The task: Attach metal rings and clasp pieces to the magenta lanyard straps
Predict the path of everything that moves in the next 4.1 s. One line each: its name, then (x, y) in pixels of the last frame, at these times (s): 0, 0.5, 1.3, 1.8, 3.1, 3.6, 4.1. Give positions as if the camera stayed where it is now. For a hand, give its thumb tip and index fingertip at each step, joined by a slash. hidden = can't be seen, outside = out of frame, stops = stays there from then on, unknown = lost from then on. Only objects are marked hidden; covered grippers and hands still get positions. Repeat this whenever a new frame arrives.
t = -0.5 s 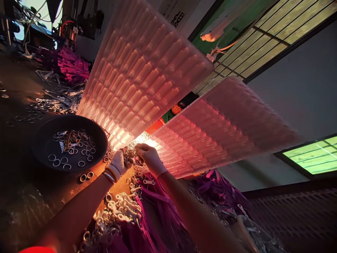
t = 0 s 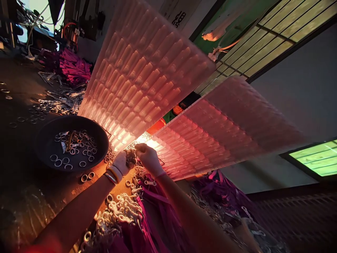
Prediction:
handful of metal rings: (129, 158) (128, 158) (135, 163) (140, 167) (176, 176) hidden hidden
right hand: (136, 151)/(134, 149) (138, 153)/(138, 153) (145, 155)/(143, 161) (148, 164)/(148, 168) outside outside outside/(190, 252)

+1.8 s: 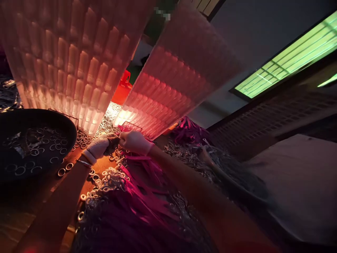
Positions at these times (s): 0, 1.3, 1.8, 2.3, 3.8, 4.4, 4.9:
handful of metal rings: (113, 145) (144, 141) hidden hidden (170, 210) (172, 211) (174, 197)
magenta lanyard strap: hidden hidden hidden (132, 143) (125, 170) (128, 171) (132, 176)
left hand: (120, 140)/(117, 142) (149, 133)/(153, 136) (174, 151)/(169, 147) (175, 158)/(169, 155) (180, 210)/(171, 215) (178, 218)/(174, 219) (185, 203)/(176, 199)
right hand: (121, 139)/(122, 143) (164, 197)/(160, 202) (159, 210)/(158, 209) (173, 199)/(167, 191) (177, 213)/(173, 194) (174, 215)/(172, 208) (202, 210)/(197, 210)

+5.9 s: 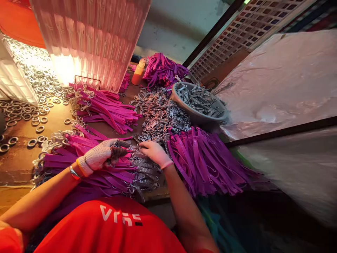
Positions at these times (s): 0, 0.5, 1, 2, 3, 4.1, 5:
handful of metal rings: (117, 151) (109, 151) (109, 151) hidden (105, 154) (111, 153) hidden
metal ring: hidden hidden hidden (121, 143) (117, 148) (119, 144) (128, 145)
left hand: (127, 150)/(129, 146) (114, 139)/(125, 143) (114, 141)/(121, 144) unknown
right hand: (141, 149)/(138, 148) (143, 152)/(140, 149) (147, 152)/(144, 145) (121, 142)/(121, 133) (119, 146)/(119, 140) (121, 142)/(116, 136) (128, 147)/(125, 145)

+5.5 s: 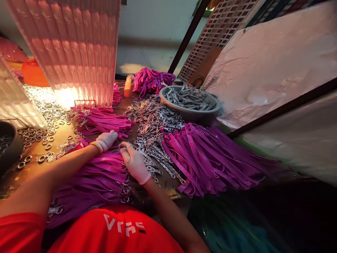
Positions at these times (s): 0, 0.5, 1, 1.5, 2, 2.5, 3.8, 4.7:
magenta lanyard strap: (98, 130) (98, 129) (95, 128) (93, 140) (97, 138) (99, 138) (93, 139) (93, 139)
right hand: (123, 149)/(121, 144) (121, 150)/(119, 146) (122, 148)/(120, 141) (112, 153)/(108, 150) (111, 150)/(110, 147) (110, 158)/(113, 156) (111, 154)/(106, 147) (109, 148)/(110, 140)

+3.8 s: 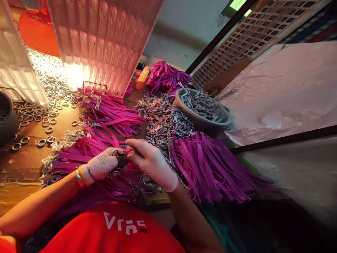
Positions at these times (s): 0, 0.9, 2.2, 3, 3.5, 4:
handful of metal rings: (121, 159) (121, 152) hidden (117, 152) (114, 154) (91, 138)
magenta lanyard strap: hidden hidden (111, 121) (105, 130) (105, 129) (109, 136)
metal ring: hidden (133, 139) hidden (125, 146) hidden hidden
left hand: (132, 158)/(128, 165) (128, 149)/(130, 147) (151, 123)/(148, 122) (126, 153)/(121, 158) (121, 156)/(118, 160) (97, 139)/(102, 135)
right hand: (129, 152)/(124, 143) (127, 146)/(126, 136) (145, 146)/(141, 137) (125, 150)/(123, 141) (124, 155)/(122, 152) (153, 152)/(151, 150)

